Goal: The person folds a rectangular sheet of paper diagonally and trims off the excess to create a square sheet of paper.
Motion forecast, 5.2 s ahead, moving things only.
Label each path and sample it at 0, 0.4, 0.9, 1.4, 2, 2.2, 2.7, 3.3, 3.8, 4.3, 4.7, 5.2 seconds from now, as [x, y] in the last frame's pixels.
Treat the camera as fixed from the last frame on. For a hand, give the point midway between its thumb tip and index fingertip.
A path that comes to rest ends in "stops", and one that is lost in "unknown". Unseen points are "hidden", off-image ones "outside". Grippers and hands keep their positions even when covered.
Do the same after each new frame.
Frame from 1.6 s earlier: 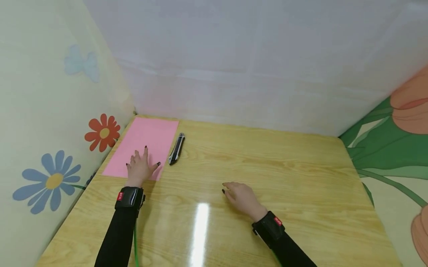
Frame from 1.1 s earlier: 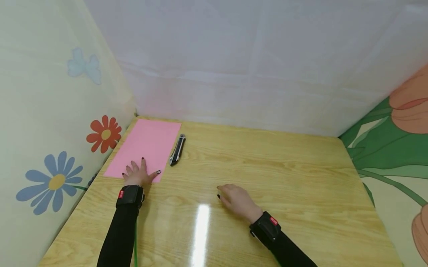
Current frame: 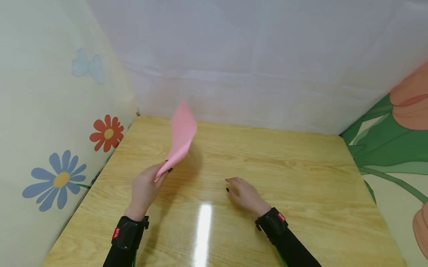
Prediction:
pink sheet of paper: [182, 139] [220, 170] [225, 185] [230, 190] [230, 196] [229, 196] [225, 193] [224, 193] stops
left hand: [160, 169] [200, 196] [203, 207] [208, 194] [213, 200] [213, 200] [210, 195] [207, 195] [209, 195] [215, 195] stops
right hand: [221, 187] [245, 179] [264, 195] [261, 214] [261, 205] [254, 197] [234, 177] [227, 173] [226, 171] [228, 169] unknown

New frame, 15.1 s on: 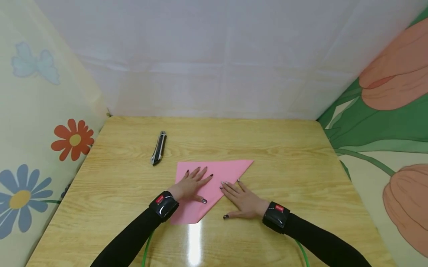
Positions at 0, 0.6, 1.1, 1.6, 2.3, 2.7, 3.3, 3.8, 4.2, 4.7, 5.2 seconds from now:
right hand: [217, 203] [215, 210] [211, 217] [208, 224] [201, 235] [198, 238] unknown

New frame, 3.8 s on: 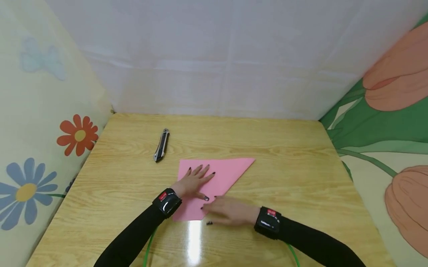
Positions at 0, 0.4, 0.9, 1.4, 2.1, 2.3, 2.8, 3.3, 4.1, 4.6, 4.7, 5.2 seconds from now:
pink sheet of paper: [211, 184] [211, 183] [213, 185] [214, 188] [211, 182] [217, 183] [224, 186] [225, 181] [226, 182] stops
right hand: [200, 213] [232, 160] [239, 169] [227, 172] [237, 165] [238, 165] [234, 168] [232, 169] [237, 166] stops

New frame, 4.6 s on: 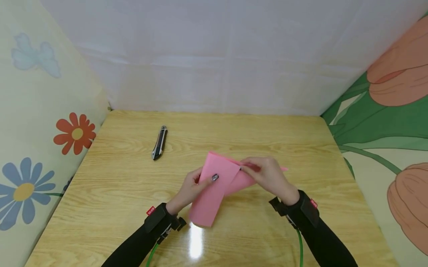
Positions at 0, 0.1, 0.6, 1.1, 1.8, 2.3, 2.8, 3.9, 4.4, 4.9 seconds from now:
pink sheet of paper: [226, 182] [226, 181] [226, 182] [225, 182] [227, 184] [226, 189] [225, 184] [225, 185] [225, 186] [226, 192]
left hand: [209, 176] [210, 177] [210, 178] [210, 177] [211, 177] [205, 169] [212, 179] [212, 177] [214, 179] [207, 167]
right hand: [233, 167] [233, 168] [233, 168] [232, 169] [231, 173] [231, 177] stops

